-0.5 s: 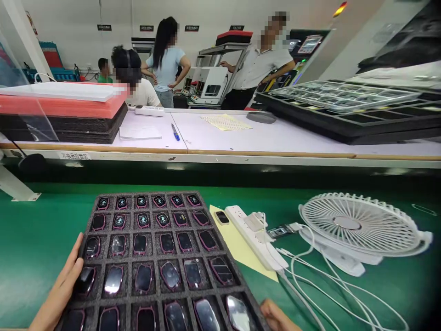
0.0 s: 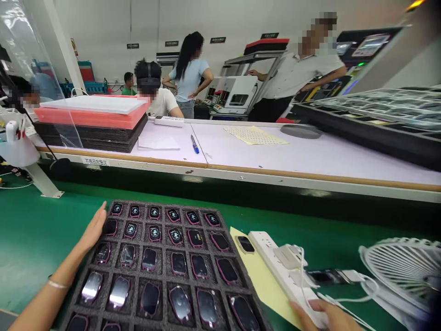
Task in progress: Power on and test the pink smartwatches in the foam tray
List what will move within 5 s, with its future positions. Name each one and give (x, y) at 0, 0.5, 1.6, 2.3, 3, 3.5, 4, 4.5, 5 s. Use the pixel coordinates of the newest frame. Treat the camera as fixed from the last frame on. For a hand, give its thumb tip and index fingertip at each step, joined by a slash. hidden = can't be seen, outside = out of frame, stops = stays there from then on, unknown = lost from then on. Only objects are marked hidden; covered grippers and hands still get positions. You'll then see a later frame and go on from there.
pink smartwatch: (116, 210) (122, 210) (125, 207) (126, 206) (126, 203) (125, 201) (122, 201) (161, 221) (162, 218)
pink smartwatch: (135, 211) (135, 211) (232, 247) (199, 238) (301, 281) (327, 314) (256, 269) (178, 221) (180, 218)
white power strip with chargers: (276, 264) (266, 252) (281, 262) (281, 262) (281, 262) (278, 266) (284, 264) (292, 263) (292, 263)
left hand: (105, 209)/(106, 202) (126, 211)/(118, 205) (128, 207)/(125, 200) (129, 208)/(127, 196) (128, 205)/(127, 196) (130, 203)/(127, 195) (130, 204)/(128, 196) (170, 225)/(166, 211) (167, 225)/(163, 211)

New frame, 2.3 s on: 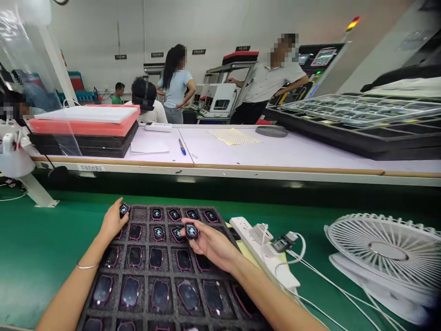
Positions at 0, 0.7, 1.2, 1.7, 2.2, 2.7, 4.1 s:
pink smartwatch: (124, 211) (124, 208) (124, 206) (121, 206) (158, 219) stops
pink smartwatch: (192, 231) (272, 256) (306, 291) (242, 255) (172, 216) (173, 214) (176, 216)
white power strip with chargers: (263, 251) (263, 251) (267, 256) (270, 253) (275, 250) stops
left hand: (127, 213)/(124, 201) (126, 210)/(125, 202) (128, 208)/(125, 201) (128, 208)/(126, 201) (167, 224)/(162, 211) (164, 225)/(160, 212) (165, 227)/(162, 215)
right hand: (194, 221)/(185, 220) (259, 247)/(255, 250) (281, 276)/(294, 282) unknown

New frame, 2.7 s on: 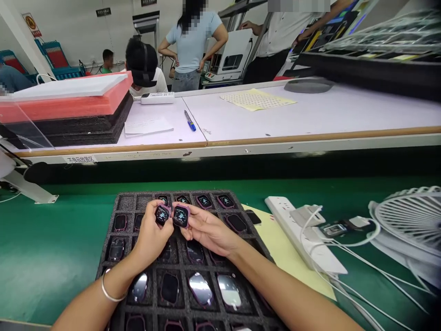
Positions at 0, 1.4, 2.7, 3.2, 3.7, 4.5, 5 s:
pink smartwatch: (162, 215) (164, 219) (166, 219) (165, 219) (168, 214) (171, 217) (172, 217)
pink smartwatch: (181, 216) (183, 221) (185, 222) (186, 221) (188, 210) (190, 214) (189, 214)
left hand: (169, 218)/(164, 204) (171, 222)/(167, 208) (173, 223)/(168, 208) (174, 223)/(169, 208) (169, 207)/(167, 202) (173, 219)/(171, 205) (175, 218)/(171, 206)
right hand: (188, 219)/(174, 205) (192, 226)/(175, 207) (194, 226)/(176, 209) (194, 227)/(176, 209) (191, 208)/(181, 197) (188, 216)/(183, 204) (188, 218)/(182, 205)

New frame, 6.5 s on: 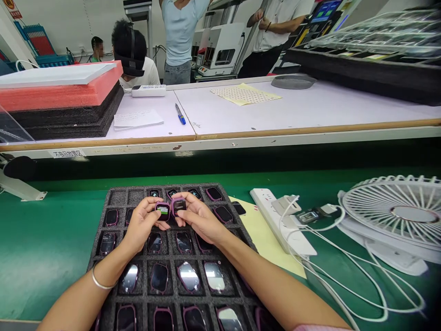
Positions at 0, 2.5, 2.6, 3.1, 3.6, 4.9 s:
pink smartwatch: (163, 211) (154, 222) (154, 219) (154, 212) (158, 209) (158, 211)
pink smartwatch: (179, 207) hidden (192, 213) (183, 215) (182, 209) (183, 211)
left hand: (164, 210)/(162, 202) (170, 242)/(159, 202) (169, 236)/(157, 199) (167, 225)/(154, 195) (168, 223)/(157, 196) (167, 222)/(158, 194)

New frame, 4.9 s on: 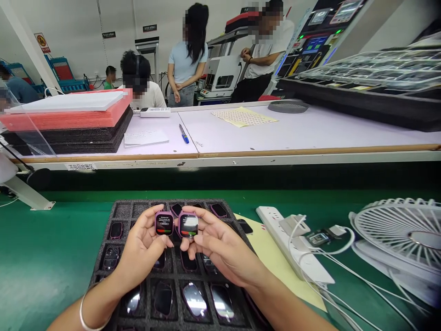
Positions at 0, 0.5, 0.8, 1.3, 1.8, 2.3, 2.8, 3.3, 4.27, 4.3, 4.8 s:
pink smartwatch: (164, 223) (165, 225) (166, 220) (152, 180) (160, 191) (163, 193) (165, 195) (165, 193) (169, 194) stops
pink smartwatch: (189, 225) (189, 225) (189, 221) (193, 180) (189, 190) (192, 189) stops
left hand: (173, 235)/(164, 207) (174, 236)/(165, 205) (177, 232)/(167, 203) (167, 191)/(152, 159) (171, 204)/(159, 172) (168, 202)/(163, 175) (168, 197)/(166, 179) (171, 200)/(166, 177) (169, 196)/(169, 177) stops
right hand: (191, 235)/(183, 210) (191, 234)/(183, 209) (192, 232)/(184, 206) (196, 195)/(188, 162) (191, 205)/(184, 171) (194, 201)/(187, 171) (193, 192)/(186, 173) (192, 197)/(186, 174) (191, 192)/(187, 174) (191, 192)/(187, 174) (192, 198)/(188, 174)

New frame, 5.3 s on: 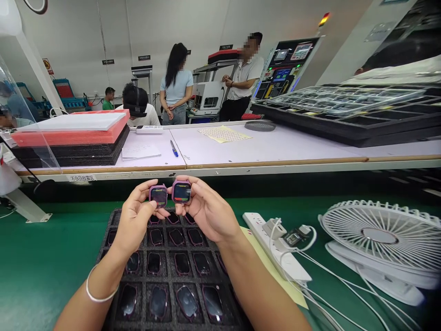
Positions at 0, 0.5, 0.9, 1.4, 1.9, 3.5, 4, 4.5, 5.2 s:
pink smartwatch: (158, 195) (158, 189) (146, 117) (145, 54) (160, 186) (161, 226) hidden hidden (162, 225)
pink smartwatch: (182, 192) (178, 186) (172, 113) (183, 42) (183, 184) (178, 223) (183, 221) (188, 219) (180, 221)
left hand: (157, 200)/(157, 182) (153, 187)/(155, 170) (144, 122)/(143, 94) (161, 70)/(141, 18) (173, 198)/(161, 168) (164, 225)/(162, 214) unknown
right hand: (190, 183)/(177, 179) (184, 175)/(174, 171) (178, 101)/(170, 95) (189, 34)/(178, 14) (184, 196)/(178, 170) (178, 228)/(174, 213) unknown

